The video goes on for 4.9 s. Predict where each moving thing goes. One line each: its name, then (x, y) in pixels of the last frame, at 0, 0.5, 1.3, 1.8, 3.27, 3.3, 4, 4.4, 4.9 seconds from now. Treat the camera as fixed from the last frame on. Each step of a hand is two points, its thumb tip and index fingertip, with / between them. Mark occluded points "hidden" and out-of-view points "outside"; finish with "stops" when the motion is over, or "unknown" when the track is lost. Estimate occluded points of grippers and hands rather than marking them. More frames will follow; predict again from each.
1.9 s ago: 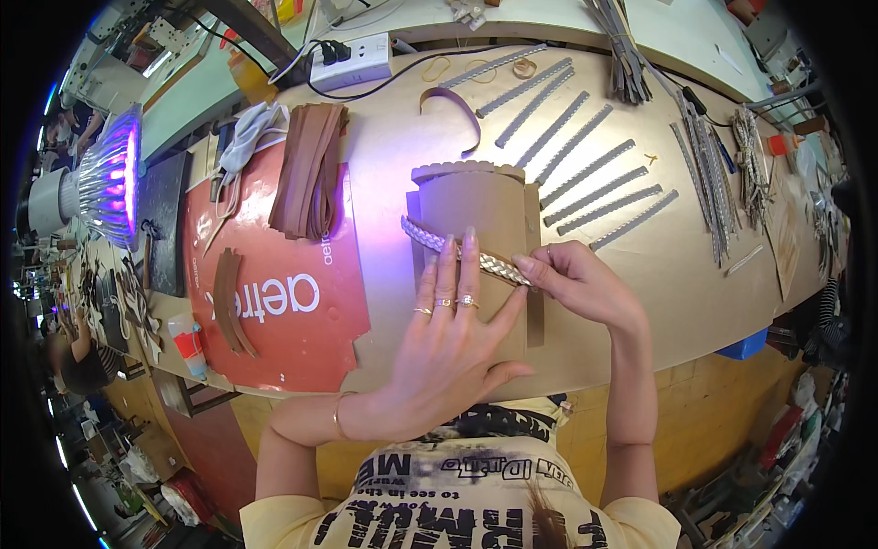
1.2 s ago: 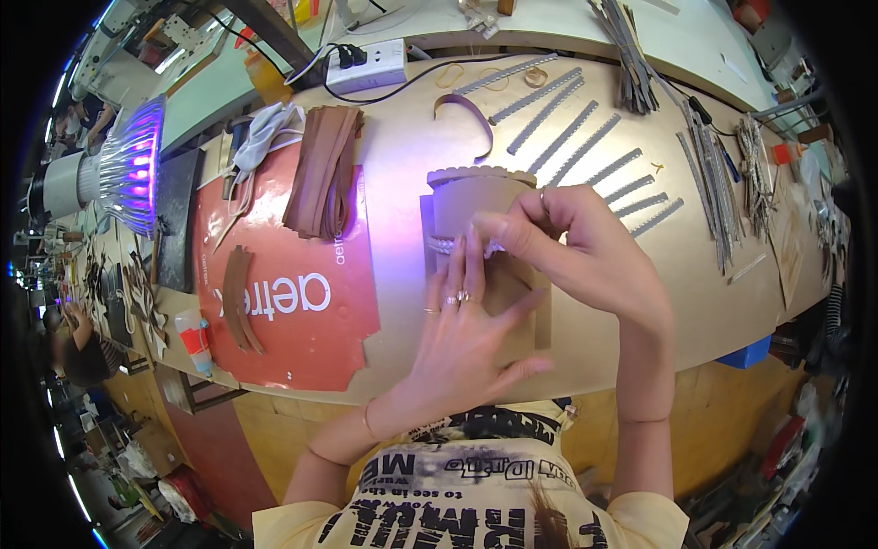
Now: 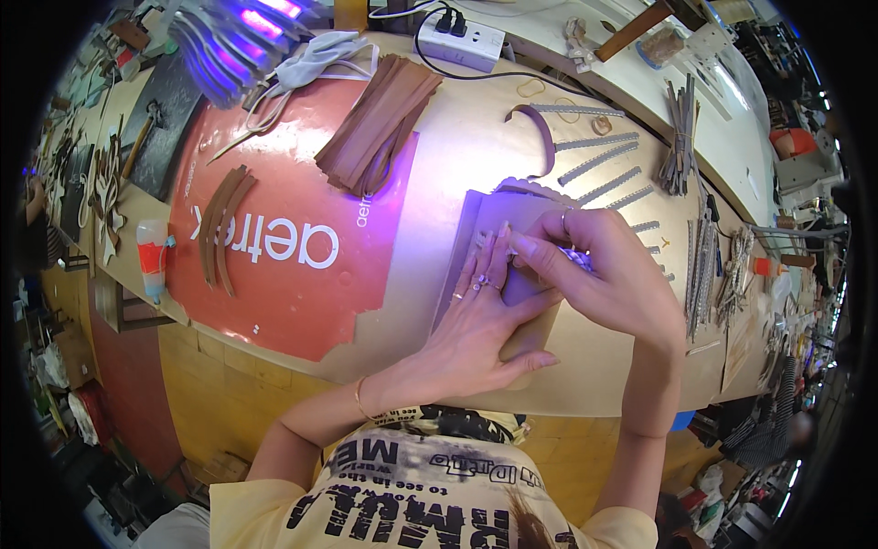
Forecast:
metallic braided strip with brown backing: (549, 255) (554, 280) (544, 281) (538, 280) (515, 286) (516, 286) (521, 276) stops
left hand: (544, 361)/(557, 290) (544, 365)/(559, 296) (542, 379)/(553, 300) (537, 384)/(555, 298) (519, 403)/(524, 283) (519, 403)/(524, 283) (520, 379)/(523, 266) (521, 378)/(522, 267) (517, 374)/(521, 273)
right hand: (523, 249)/(531, 255) (579, 284)/(579, 299) (569, 293)/(570, 311) (564, 290)/(560, 303) (553, 304)/(543, 313) (553, 304)/(543, 313) (552, 286)/(541, 306) (530, 330)/(552, 294) (558, 312)/(563, 292)

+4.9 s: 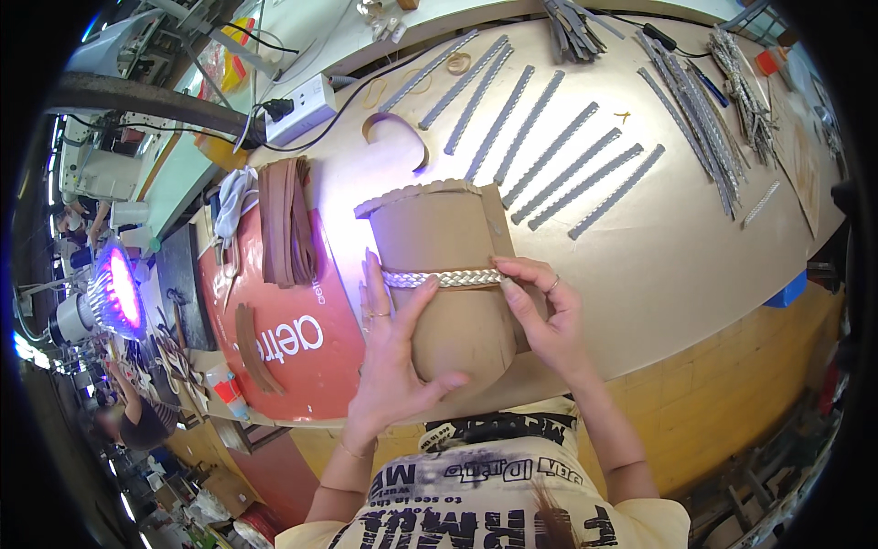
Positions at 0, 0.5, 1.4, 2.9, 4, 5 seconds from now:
metallic braided strip with brown backing: (439, 279) (422, 285) (430, 284) (426, 280) (421, 285) (427, 283)
left hand: (473, 377)/(428, 279) (482, 395)/(448, 313) (498, 384)/(469, 300) unknown
right hand: (506, 288)/(500, 264) (479, 300)/(484, 284) (483, 287)/(491, 296) (484, 291)/(491, 298) (479, 295)/(491, 294) (492, 284)/(481, 288)

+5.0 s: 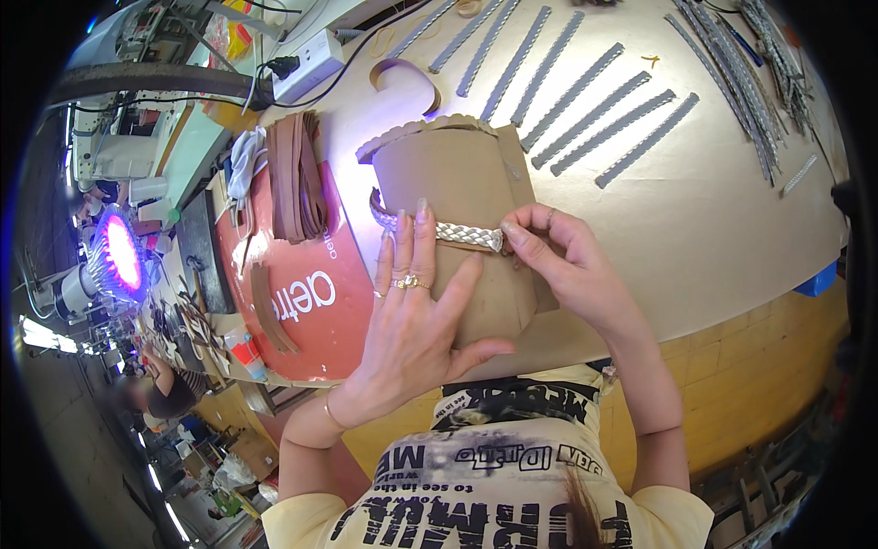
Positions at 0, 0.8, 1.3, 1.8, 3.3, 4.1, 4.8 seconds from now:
left hand: (507, 346)/(476, 253) (513, 351)/(479, 249) (512, 342)/(476, 250) (512, 343)/(478, 254) (522, 333)/(480, 251) (518, 334)/(484, 240) (519, 326)/(480, 247)

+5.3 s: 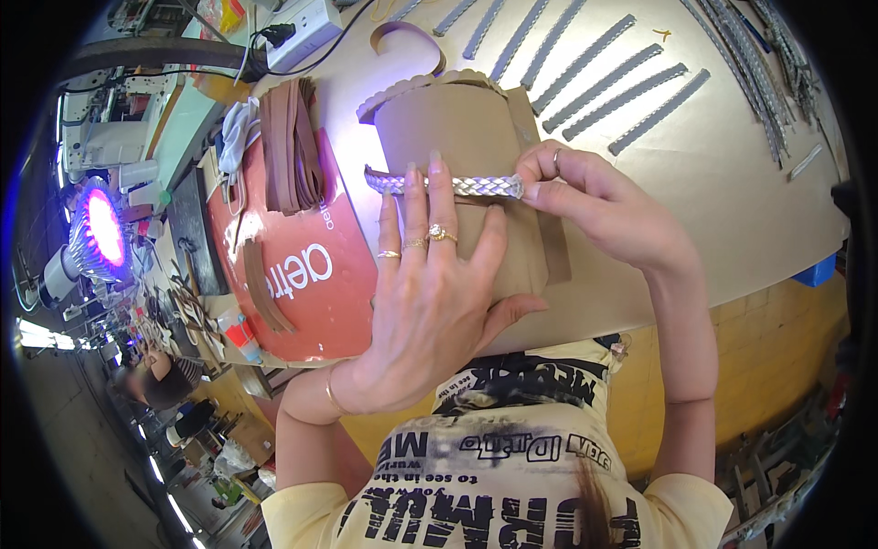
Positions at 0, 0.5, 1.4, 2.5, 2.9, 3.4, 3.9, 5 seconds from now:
metallic braided strip with brown backing: (439, 185) (441, 185) (442, 185) (451, 180) (448, 183) (444, 186) (441, 193) (441, 215)
right hand: (524, 194)/(523, 203) (522, 205)/(526, 199) (514, 199)/(517, 191) (468, 164)/(509, 186) (494, 182)/(526, 201) (503, 194)/(520, 208) (505, 202)/(511, 214) (503, 200)/(525, 212)

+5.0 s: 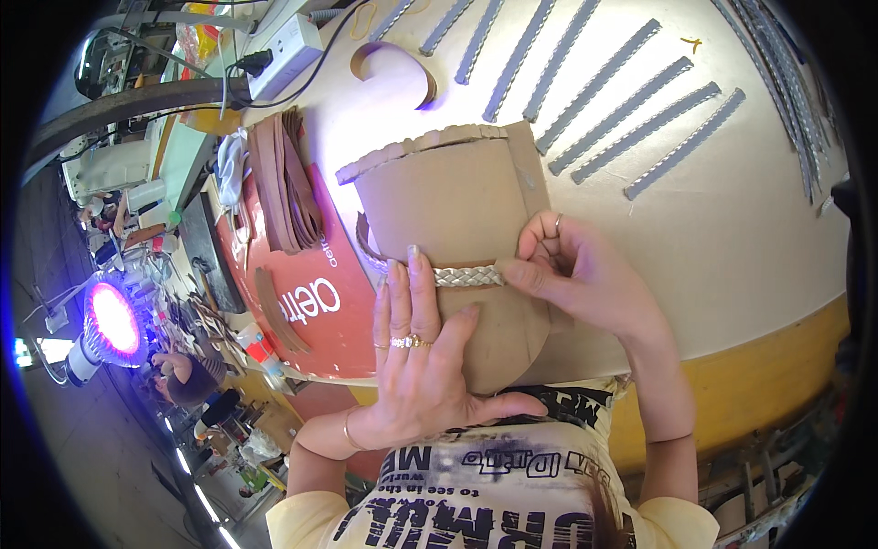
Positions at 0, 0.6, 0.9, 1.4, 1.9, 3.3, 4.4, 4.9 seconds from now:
metallic braided strip with brown backing: (436, 276) (404, 288) (402, 326) (384, 361) (317, 329) (460, 265) (445, 265) (278, 298)
left hand: (535, 403)/(465, 307) (467, 358)/(401, 294) (429, 324)/(408, 316) (408, 385)/(397, 364) (321, 326)/(310, 313) (475, 369)/(396, 239) (430, 283)/(426, 256) (287, 314)/(286, 305)
right hand: (500, 261)/(526, 267) (493, 311)/(497, 295) (470, 342)/(478, 311) (424, 359)/(434, 340) (342, 265)/(322, 237) (504, 312)/(527, 226) (647, 227)/(671, 170) (610, 224)/(623, 182)

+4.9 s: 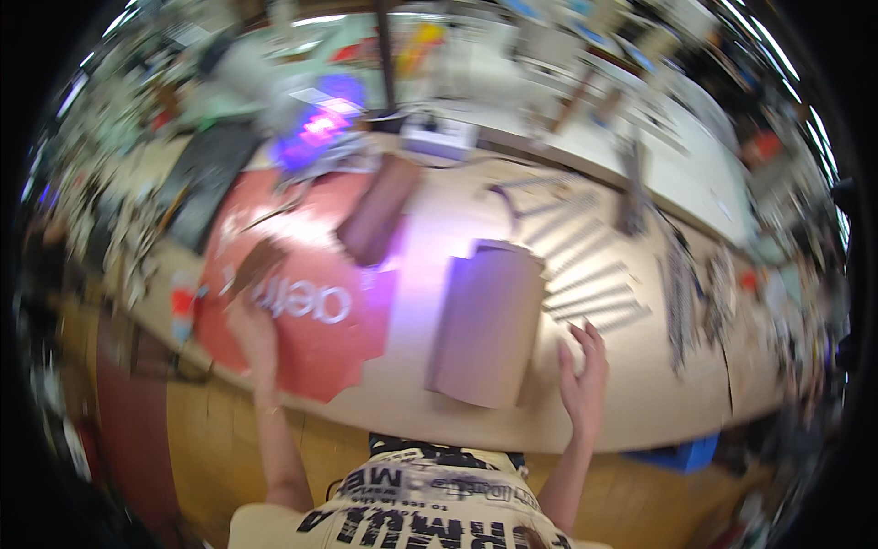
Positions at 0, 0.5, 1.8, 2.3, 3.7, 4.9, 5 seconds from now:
metallic braided strip with grey underside: (613, 323) (610, 326) (597, 353) (617, 350) (452, 246) (521, 250) (507, 263)
brown leather strip: hidden hidden (341, 264) (586, 372) (503, 322) (474, 312) (474, 312)
left hand: (252, 295)/(253, 286) (277, 270)/(269, 253) (331, 290)/(329, 280) (559, 354)/(559, 342) (489, 326)/(489, 319) (458, 265)/(458, 235) (458, 264)/(459, 234)
right hand: (565, 346)/(576, 330) (601, 344)/(608, 326) (589, 352)/(597, 342) (618, 348)/(614, 351) (456, 249)/(454, 245) (576, 227)/(615, 203) (509, 258)/(521, 227)

